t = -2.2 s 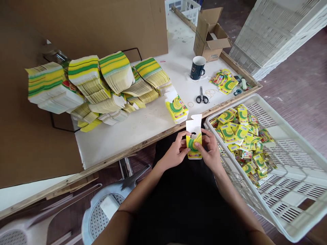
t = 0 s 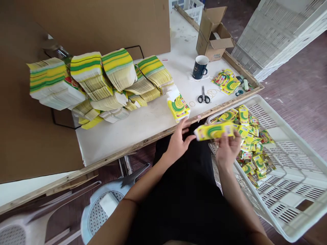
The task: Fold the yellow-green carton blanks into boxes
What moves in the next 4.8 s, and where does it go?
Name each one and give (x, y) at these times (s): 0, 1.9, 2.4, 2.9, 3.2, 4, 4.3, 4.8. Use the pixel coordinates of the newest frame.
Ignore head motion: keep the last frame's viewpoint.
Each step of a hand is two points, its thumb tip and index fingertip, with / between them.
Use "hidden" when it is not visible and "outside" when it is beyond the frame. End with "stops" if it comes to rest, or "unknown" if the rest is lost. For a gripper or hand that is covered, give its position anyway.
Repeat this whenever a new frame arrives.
yellow-green carton: (178, 105) (188, 140) (184, 146) (182, 149) stops
left hand: (196, 136)/(186, 117) (190, 143)/(196, 141) (190, 144)/(193, 149) (184, 140)/(190, 151) (184, 143)/(188, 148) (184, 141)/(189, 149) (184, 141)/(189, 150) (186, 143)/(191, 149)
right hand: (226, 132)/(229, 129) (189, 143)/(196, 131) (189, 145)/(188, 137) (186, 144)/(190, 145) (187, 144)/(190, 145) (184, 147)/(184, 145) (184, 148)/(183, 145) (183, 149)/(185, 150)

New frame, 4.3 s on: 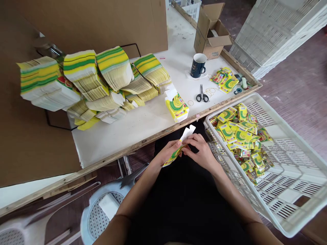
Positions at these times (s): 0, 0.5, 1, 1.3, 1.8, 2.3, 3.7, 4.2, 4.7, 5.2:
yellow-green carton: (177, 148) (178, 149) (179, 141) (181, 142) (185, 138) (187, 150) (190, 148) (252, 136) hidden hidden
yellow-green carton: (177, 104) (177, 104) (177, 104) (177, 104) (177, 104) (177, 104) (177, 104) (177, 104) (195, 123) (188, 138)
left hand: (183, 141)/(188, 150) (185, 143)/(190, 149) (184, 137)/(188, 139) (182, 138)/(184, 140) (186, 141)/(176, 128) (188, 153)/(186, 140) (191, 146)/(189, 135) (185, 120)/(181, 107) (189, 144)/(197, 140) (187, 149)/(195, 135)
right hand: (183, 147)/(182, 145) (182, 149)/(184, 150) (182, 146)/(182, 141) (182, 146)/(185, 154) (190, 142)/(191, 132) (192, 142)/(188, 146) (191, 141)/(191, 134) (219, 133)/(216, 134) (203, 129)/(198, 128) (194, 140)/(195, 137)

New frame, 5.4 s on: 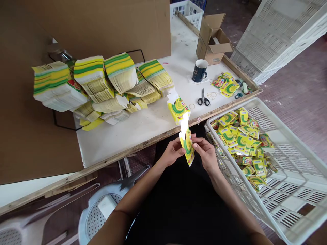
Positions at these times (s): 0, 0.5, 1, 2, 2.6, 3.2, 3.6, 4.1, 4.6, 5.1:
yellow-green carton: (186, 141) (189, 138) (191, 137) (194, 152) (194, 150) (247, 129) hidden hidden hidden hidden
yellow-green carton: (178, 107) (178, 107) (178, 107) (178, 107) (178, 107) (178, 107) (182, 109) (194, 135) (187, 138) (194, 139)
left hand: (187, 152)/(194, 137) (189, 141)/(186, 135) (190, 147)/(185, 131) (192, 150)/(191, 137) (193, 147)/(190, 136) (191, 126)/(184, 109) (181, 124)/(185, 121) (189, 143)/(190, 128) (188, 142)/(191, 137) (194, 145)/(186, 131)
right hand: (193, 144)/(192, 139) (194, 142)/(195, 144) (195, 143)/(198, 132) (202, 141)/(199, 135) (194, 144)/(194, 137) (236, 133)/(227, 134) (208, 133)/(201, 134) (198, 140)/(201, 137) (193, 143)/(193, 141) (195, 142)/(201, 133)

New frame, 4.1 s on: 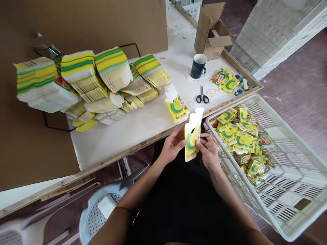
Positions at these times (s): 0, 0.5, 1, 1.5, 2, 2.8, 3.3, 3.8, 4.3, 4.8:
yellow-green carton: (193, 136) (186, 139) (192, 140) (193, 151) (192, 151) (193, 149) (193, 150) (195, 151) (252, 123) hidden
yellow-green carton: (177, 107) (177, 107) (177, 107) (177, 107) (177, 107) (177, 107) (177, 107) (177, 107) (177, 107) (195, 127)
left hand: (188, 144)/(188, 128) (187, 143)/(190, 137) (192, 146)/(184, 131) (193, 155)/(188, 138) (192, 149)/(189, 138) (194, 148)/(191, 135) (194, 148)/(192, 135) (195, 148)/(193, 134) (189, 126)/(185, 111) (187, 142)/(194, 138)
right hand: (196, 140)/(200, 136) (192, 144)/(191, 141) (194, 143)/(200, 133) (200, 140)/(196, 143) (199, 143)/(194, 138) (193, 146)/(196, 135) (195, 143)/(194, 135) (201, 138)/(197, 133) (232, 134)/(229, 136) (206, 133)/(201, 132)

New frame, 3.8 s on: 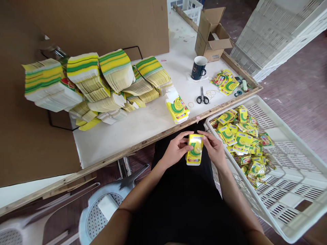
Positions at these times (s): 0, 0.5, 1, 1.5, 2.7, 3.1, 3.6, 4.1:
yellow-green carton: (195, 149) (250, 123) hidden hidden hidden hidden hidden hidden
yellow-green carton: (177, 107) (177, 107) (195, 126) (191, 138) (191, 138) (191, 147) stops
left hand: (195, 147)/(193, 133) (189, 125)/(185, 111) (187, 141)/(194, 137) (187, 143)/(195, 137) (191, 144)/(183, 131) (191, 148)/(189, 132) (194, 153)/(187, 132) (192, 148)/(191, 136)
right hand: (201, 137)/(197, 132) (231, 134)/(229, 136) (206, 132)/(200, 132) (195, 141)/(198, 138) (192, 143)/(200, 132) (198, 141)/(195, 137) (199, 139)/(201, 131) (194, 144)/(194, 134)

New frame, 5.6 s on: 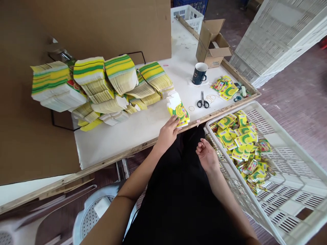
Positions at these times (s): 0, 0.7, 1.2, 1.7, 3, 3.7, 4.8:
yellow-green carton: (178, 111) (189, 138) (185, 141) (192, 141) (192, 154) (212, 133) hidden
yellow-green carton: hidden (176, 111) (176, 111) (176, 111) (176, 111) (176, 111) (188, 136)
left hand: (179, 128)/(182, 120) (183, 144)/(184, 129) (186, 144)/(190, 141) (192, 147)/(184, 133) (193, 152)/(192, 139) (193, 137)/(189, 120) (186, 143)/(194, 134)
right hand: (203, 139)/(201, 140) (194, 142)/(198, 139) (192, 145)/(192, 144) (193, 146)/(199, 134) (192, 146)/(195, 140) (222, 139)/(228, 140) (194, 143)/(194, 141)

